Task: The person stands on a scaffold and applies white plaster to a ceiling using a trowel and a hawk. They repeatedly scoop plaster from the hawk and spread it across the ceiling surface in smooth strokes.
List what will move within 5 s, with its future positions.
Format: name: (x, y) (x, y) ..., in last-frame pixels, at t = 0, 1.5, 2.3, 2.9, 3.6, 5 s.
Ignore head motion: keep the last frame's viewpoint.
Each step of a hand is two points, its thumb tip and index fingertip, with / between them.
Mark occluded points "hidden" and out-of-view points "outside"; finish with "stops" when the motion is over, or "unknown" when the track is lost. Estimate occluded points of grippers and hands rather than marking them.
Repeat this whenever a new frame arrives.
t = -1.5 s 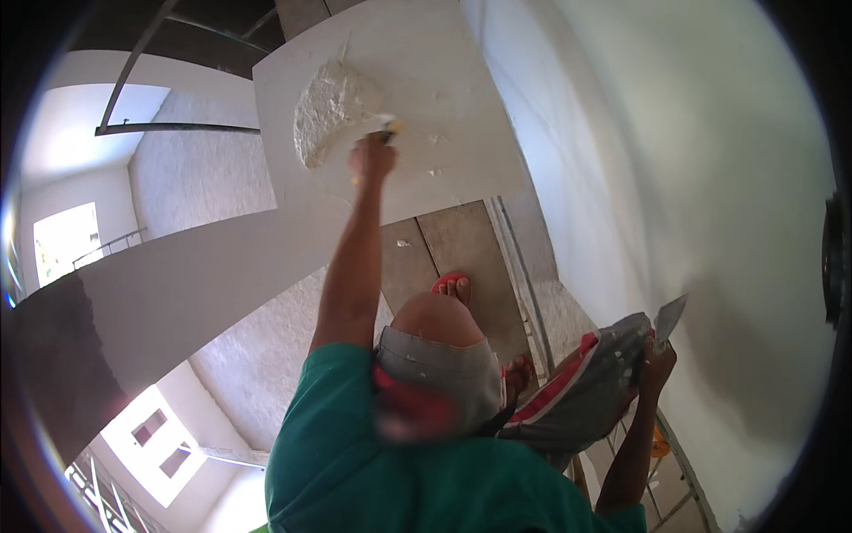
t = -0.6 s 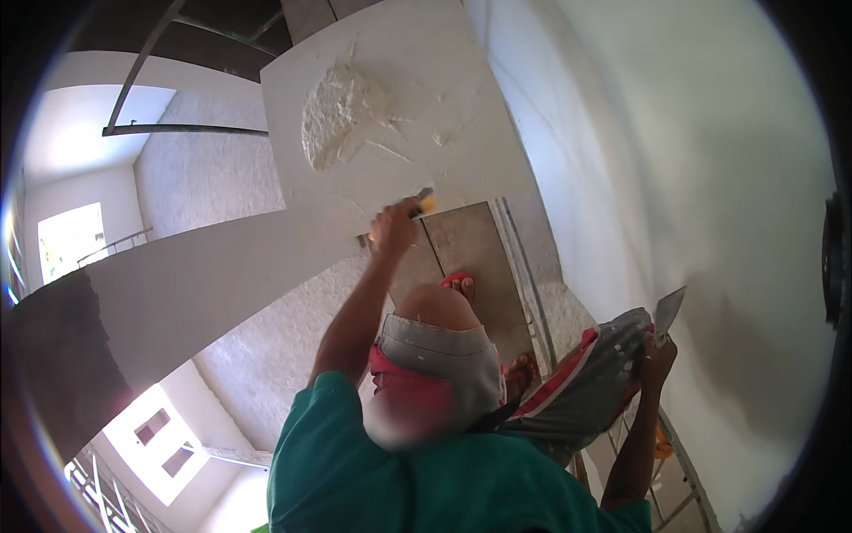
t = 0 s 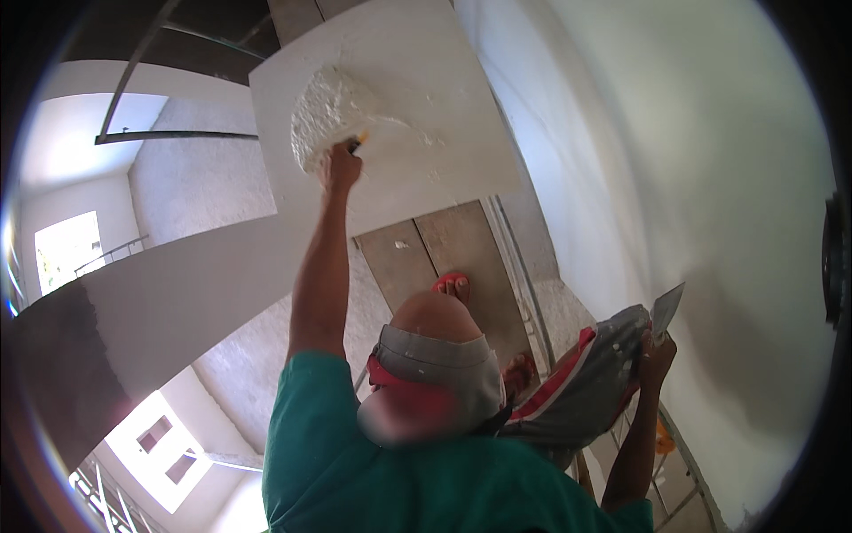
wide plastering trowel with yellow-black grip: (349, 144) (374, 145) (388, 192) (387, 151) (403, 200) (461, 163)
metal putty knife: (666, 313) (667, 312) (664, 314) (665, 317) (665, 319) (506, 155)
left hand: (353, 158)/(359, 141) (368, 156)/(370, 146) (379, 203)/(383, 185) (380, 163)/(385, 148) (394, 214)/(400, 194) (447, 182)/(461, 144)
right hand: (646, 335)/(649, 343) (646, 331)/(648, 339) (646, 335)/(648, 342) (648, 335)/(650, 343) (647, 338)/(648, 343) (527, 192)/(539, 186)

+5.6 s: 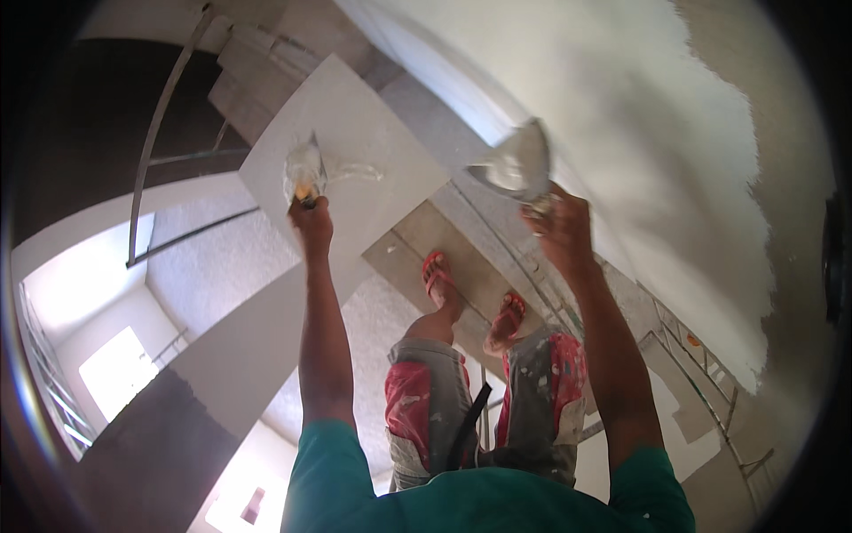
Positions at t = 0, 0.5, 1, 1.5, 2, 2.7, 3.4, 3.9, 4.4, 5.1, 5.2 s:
wide plastering trowel with yellow-black grip: (307, 173) (333, 175) (364, 200) (255, 220) (255, 239) (300, 249) (641, 399) (670, 398) (655, 377) (632, 353) (629, 346)
metal putty knife: (519, 171) (579, 271) (510, 220) (339, 195) (309, 189) (396, 192) (680, 348) (645, 385) (605, 446) (601, 429) (602, 425)
left hand: (322, 201)/(314, 190) (335, 186)/(332, 172) (363, 211)/(364, 211) (260, 250)/(250, 230) (257, 252)/(241, 226) (320, 277)/(305, 235) (631, 426)/(633, 371) (654, 426)/(654, 416) (648, 399)/(648, 364) (620, 367)/(626, 343) (619, 358)/(623, 336)
right hand: (519, 211)/(531, 191) (564, 283)/(573, 276) (508, 245)/(506, 237) (360, 221)/(365, 217) (325, 219)/(330, 210) (425, 243)/(431, 221) (674, 370)/(696, 346) (644, 412)/(654, 405) (589, 448)/(591, 450) (590, 428)/(591, 433) (591, 423)/(592, 427)

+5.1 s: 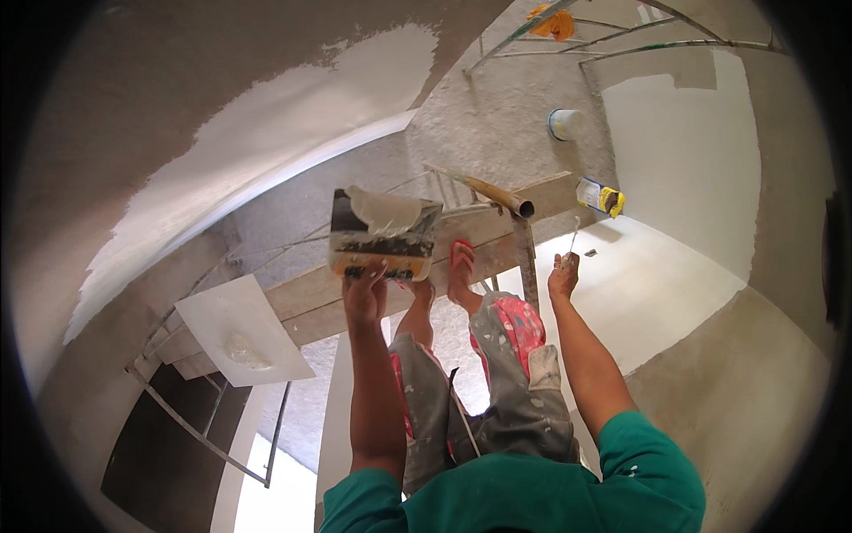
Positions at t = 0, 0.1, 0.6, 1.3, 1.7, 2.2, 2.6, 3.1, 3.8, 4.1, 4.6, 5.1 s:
wide plastering trowel with yellow-black grip: (383, 235) (391, 222) (403, 159) (406, 139) (406, 130) (408, 126) (411, 119) (422, 84) (390, 238) (384, 274) (363, 252) (478, 339)
metal putty knife: (572, 240) (569, 235) (551, 235) (565, 251) (569, 253) (555, 242) (545, 239) (570, 284) (574, 269) (528, 251) (501, 246) (534, 191)
left hand: (379, 267)/(361, 243) (388, 248)/(372, 228) (405, 171)/(397, 163) (411, 147)/(402, 141) (409, 135)/(399, 131) (411, 131)/(399, 126) (411, 123)/(399, 116) (413, 86)/(392, 78) (397, 287)/(335, 241) (408, 330)/(360, 285) (365, 300)/(364, 247) (451, 379)/(439, 325)
right hand: (557, 255)/(567, 255) (553, 249)/(562, 249) (532, 245)/(533, 246) (541, 263)/(543, 266) (543, 264)/(544, 265) (531, 260)/(533, 257) (527, 247)/(529, 244) (560, 305)/(564, 303) (591, 311)/(595, 284) (579, 308)/(586, 261) (565, 304)/(585, 250) (532, 246)/(561, 220)

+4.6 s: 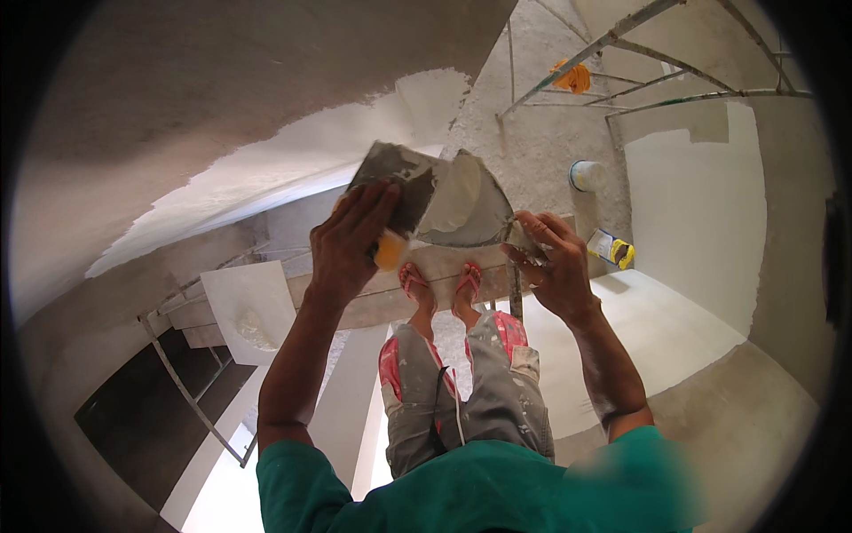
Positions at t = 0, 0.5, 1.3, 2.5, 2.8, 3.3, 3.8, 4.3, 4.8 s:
wide plastering trowel with yellow-black grip: (394, 197) (452, 266) (415, 212) (435, 161) (435, 156) (435, 142) (441, 105) (389, 190) (423, 230)
metal putty knife: (469, 207) (498, 186) (556, 264) (547, 280) (545, 279) (516, 264) (550, 300) (564, 288) (518, 231)
left hand: (389, 230)/(395, 190) (430, 286)/(429, 258) (404, 225)/(401, 213) (436, 164)/(431, 160) (434, 159)/(428, 155) (434, 144)/(426, 139) (437, 103)/(426, 102) (393, 220)/(367, 195) (431, 275)/(413, 242)
right hand: (509, 250)/(518, 213) (496, 221)/(514, 205) (538, 269)/(553, 269) (526, 283)/(526, 289) (523, 282)/(526, 291) (512, 270)/(522, 268) (542, 315)/(549, 315) (561, 315)/(568, 301) (538, 278)/(550, 228)

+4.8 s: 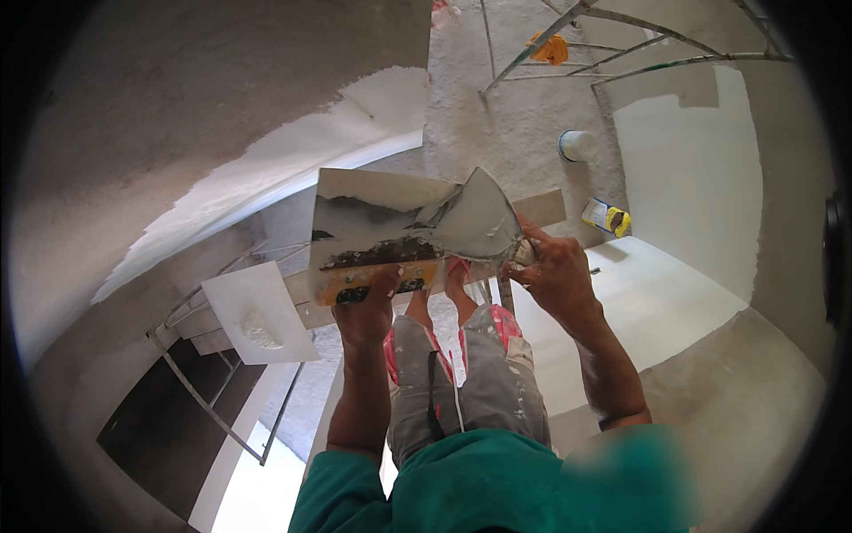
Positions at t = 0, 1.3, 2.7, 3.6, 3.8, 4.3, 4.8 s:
wide plastering trowel with yellow-black grip: (381, 236) (397, 237) (404, 152) (389, 136) (377, 127) (392, 182) (391, 159)
metal putty knife: (482, 224) (538, 231) (539, 247) (519, 232) (517, 231) (524, 234) (552, 244)
left hand: (392, 277)/(372, 248) (394, 262)/(384, 242) (406, 155)/(402, 153) (386, 137)/(378, 133) (366, 126)/(363, 124) (390, 190)/(382, 184) (390, 163)/(387, 162)
right hand: (505, 269)/(514, 217) (524, 251)/(534, 236) (521, 266)/(522, 263) (511, 243)/(510, 244) (509, 244)/(510, 245) (513, 246)/(515, 246) (525, 269)/(533, 262)

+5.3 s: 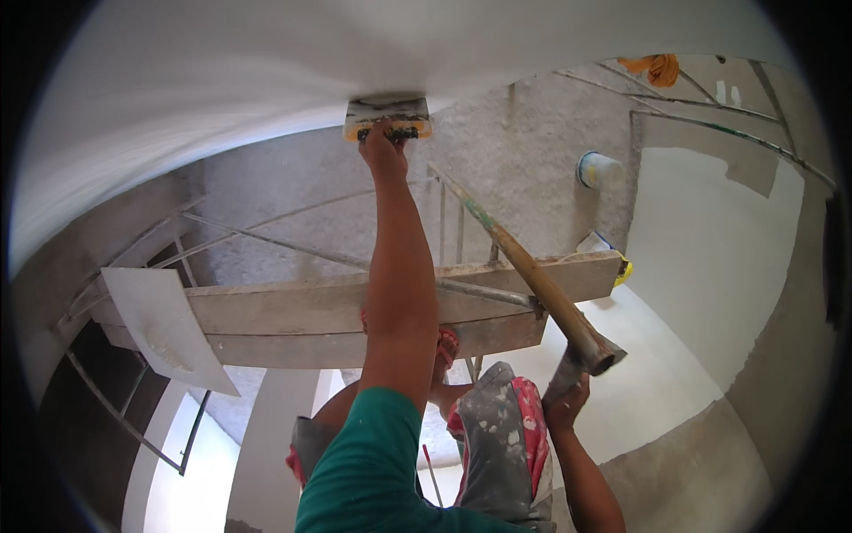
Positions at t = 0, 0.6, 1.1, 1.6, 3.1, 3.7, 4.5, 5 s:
wide plastering trowel with yellow-black grip: (387, 117) hidden (385, 236) (411, 138) hidden (376, 134) (349, 70) (108, 469)
metal putty knife: (606, 358) (586, 352) (588, 332) (608, 352) (579, 317) (606, 340) (585, 324) (572, 315)
right hand: (565, 383)/(575, 369) (562, 379)/(585, 371) (550, 356)/(576, 347) (550, 376)/(572, 367) (542, 341)/(567, 331) (551, 374)/(578, 359) (541, 352)/(568, 341) (540, 339)/(567, 330)

